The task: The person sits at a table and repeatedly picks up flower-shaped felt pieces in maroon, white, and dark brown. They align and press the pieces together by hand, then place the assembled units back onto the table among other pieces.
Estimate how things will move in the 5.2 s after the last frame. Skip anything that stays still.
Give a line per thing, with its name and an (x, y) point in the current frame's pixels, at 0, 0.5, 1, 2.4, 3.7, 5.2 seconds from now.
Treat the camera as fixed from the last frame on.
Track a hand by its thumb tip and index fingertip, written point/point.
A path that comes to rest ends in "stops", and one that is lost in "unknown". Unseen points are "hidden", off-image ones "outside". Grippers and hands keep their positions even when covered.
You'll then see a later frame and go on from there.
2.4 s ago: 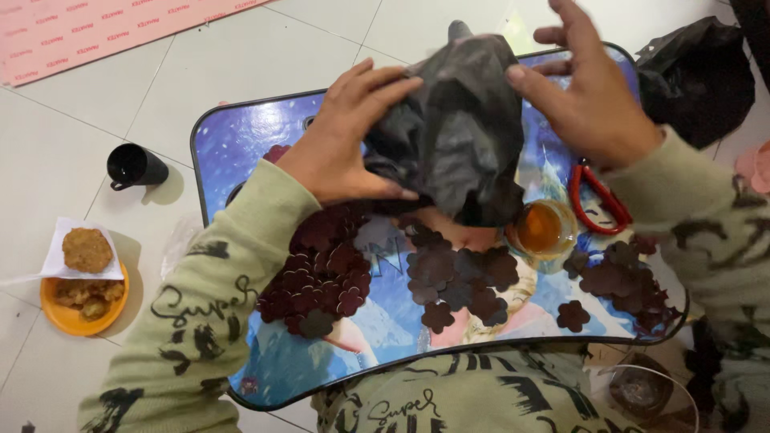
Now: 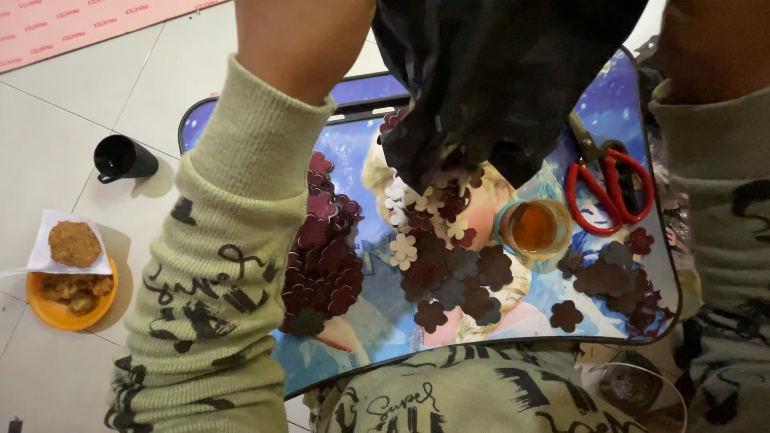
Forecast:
bunch of maroon and white felt flowers: hidden hidden hidden (427, 193) (445, 176) (445, 176)

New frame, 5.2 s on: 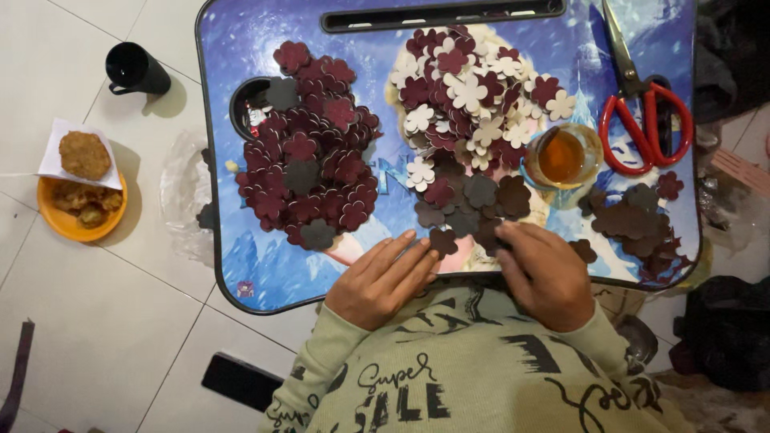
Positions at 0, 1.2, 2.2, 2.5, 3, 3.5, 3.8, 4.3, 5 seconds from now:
maroon felt flower with white back: hidden hidden (414, 194) (459, 222) (474, 239) (469, 238) (469, 259) (490, 297) (515, 273)
left hand: (428, 275)/(428, 250) (434, 218)/(427, 190) (404, 201)/(399, 170) (438, 224)/(435, 188) (455, 238)/(450, 196) (454, 235)/(448, 195) (450, 253)/(447, 223) (478, 288)/(467, 279) (495, 205)/(491, 186)
right hand: (504, 248)/(508, 224) (513, 208)/(548, 170) (524, 241)/(550, 216) (513, 261)/(501, 238) (504, 254)/(481, 239) (506, 258)/(484, 245) (547, 259)/(576, 237) (510, 300)/(553, 247) (534, 285)/(576, 238)

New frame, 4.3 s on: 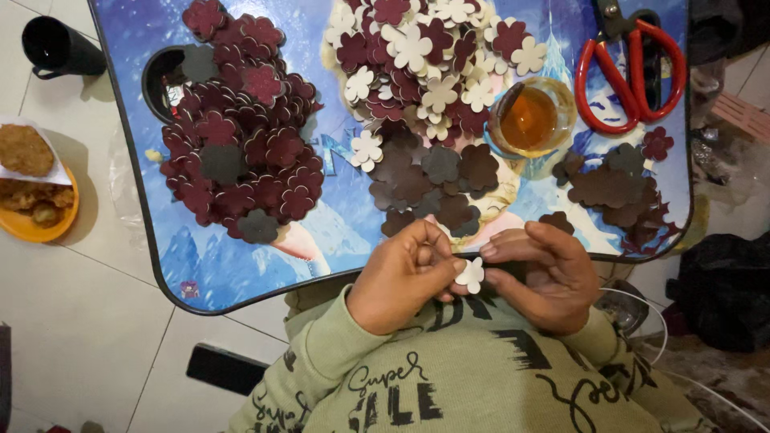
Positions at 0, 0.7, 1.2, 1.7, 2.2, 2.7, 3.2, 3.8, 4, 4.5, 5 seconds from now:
maroon felt flower with white back: (470, 274) (495, 248) (502, 242) (501, 227) (520, 228) (521, 224) (501, 242) (480, 252) (478, 250) (479, 243) (472, 243)
dark brown felt flower: (479, 167) (480, 170) (470, 183) (460, 221) (475, 216) (472, 219) (468, 235) (475, 248) (473, 246) (476, 239) (471, 240)
left hand: (458, 266)/(447, 256) (471, 177)/(464, 155) (459, 204)/(456, 192) (439, 193)/(439, 181) (469, 213)/(474, 199) (458, 222)/(458, 205) (452, 224)/(473, 218) (457, 234)/(480, 237) (455, 231)/(480, 235) (469, 248)/(478, 243) (460, 238)/(472, 236)
right hand: (492, 276)/(533, 220) (517, 258)/(558, 207) (526, 244)/(558, 183) (525, 224)/(548, 164) (546, 226)/(577, 166) (546, 223)/(573, 163) (526, 232)/(543, 164) (500, 242)/(513, 169) stops

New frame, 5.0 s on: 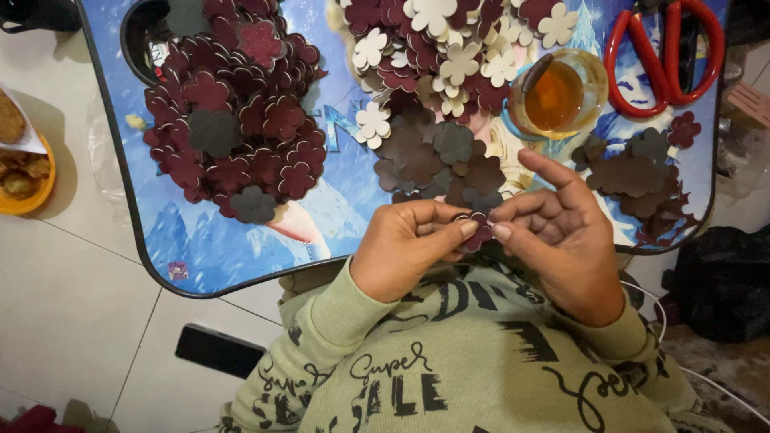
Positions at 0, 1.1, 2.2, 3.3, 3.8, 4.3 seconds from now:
maroon felt flower with white back: (476, 230) (478, 223) (483, 217) (471, 214) stops
dark brown felt flower: (474, 226) (477, 222) (483, 215) (471, 211) stops
left hand: (465, 225)/(476, 222) (463, 224)/(458, 177) (469, 226)/(451, 166) (464, 217)/(443, 158) stops
right hand: (506, 228)/(526, 156) (499, 225)/(507, 158) (504, 218)/(516, 157) (490, 238)/(511, 158) (481, 240)/(500, 158) (485, 231)/(500, 160)

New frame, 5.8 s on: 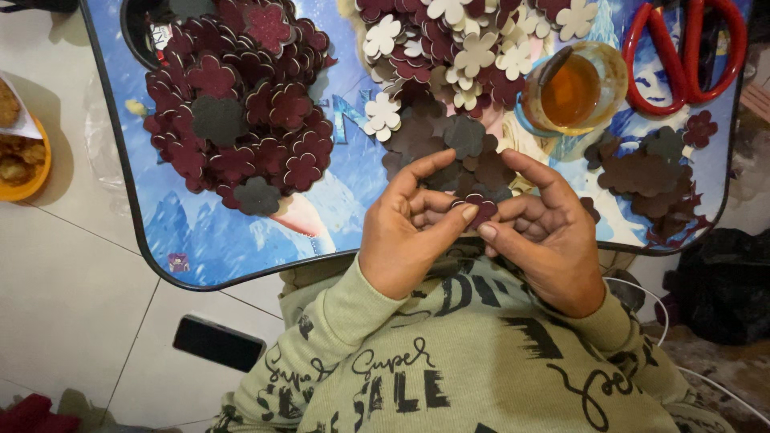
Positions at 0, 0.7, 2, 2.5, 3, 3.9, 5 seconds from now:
maroon felt flower with white back: (476, 210) (476, 211) (482, 221) (481, 225) (483, 217) (306, 170) hidden
dark brown felt flower: (476, 208) (476, 208) (482, 220) (481, 222) (483, 214) (306, 170) hidden
left hand: (468, 213)/(450, 158) (470, 214)/(450, 157) (467, 233)/(468, 178) (467, 226)/(461, 170) (468, 222)/(461, 165) (329, 184)/(293, 147) (419, 173)/(415, 148)
right hand: (491, 228)/(509, 156) (493, 227)/(511, 157) (508, 212)/(532, 145) (498, 224)/(522, 146) (495, 231)/(520, 149) (509, 220)/(537, 142) (509, 150)/(547, 109)

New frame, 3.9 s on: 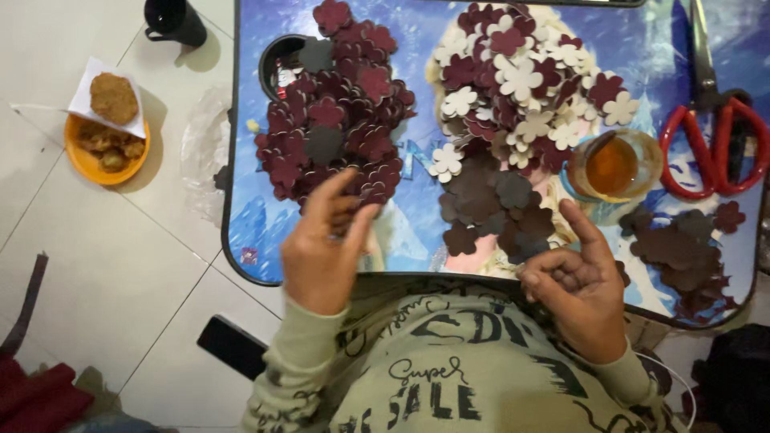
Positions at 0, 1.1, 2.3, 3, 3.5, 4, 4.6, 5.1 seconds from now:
maroon felt flower with white back: (446, 162) (446, 162) (433, 166) (504, 248) (500, 251) (496, 254) (524, 264) (558, 256)
left hand: (376, 211)/(352, 174) (457, 216)/(458, 192) (420, 177)/(413, 167) (482, 256)/(490, 213) (477, 254)/(482, 202) (473, 250)/(473, 195) (462, 240)/(461, 223) (515, 229)/(517, 199)
right hand: (534, 275)/(568, 207) (543, 209)/(582, 178) (567, 287)/(581, 259) (527, 272)/(511, 249) (527, 270)/(508, 249) (537, 289)/(523, 273) (544, 274)/(574, 239) (578, 270)/(610, 238)

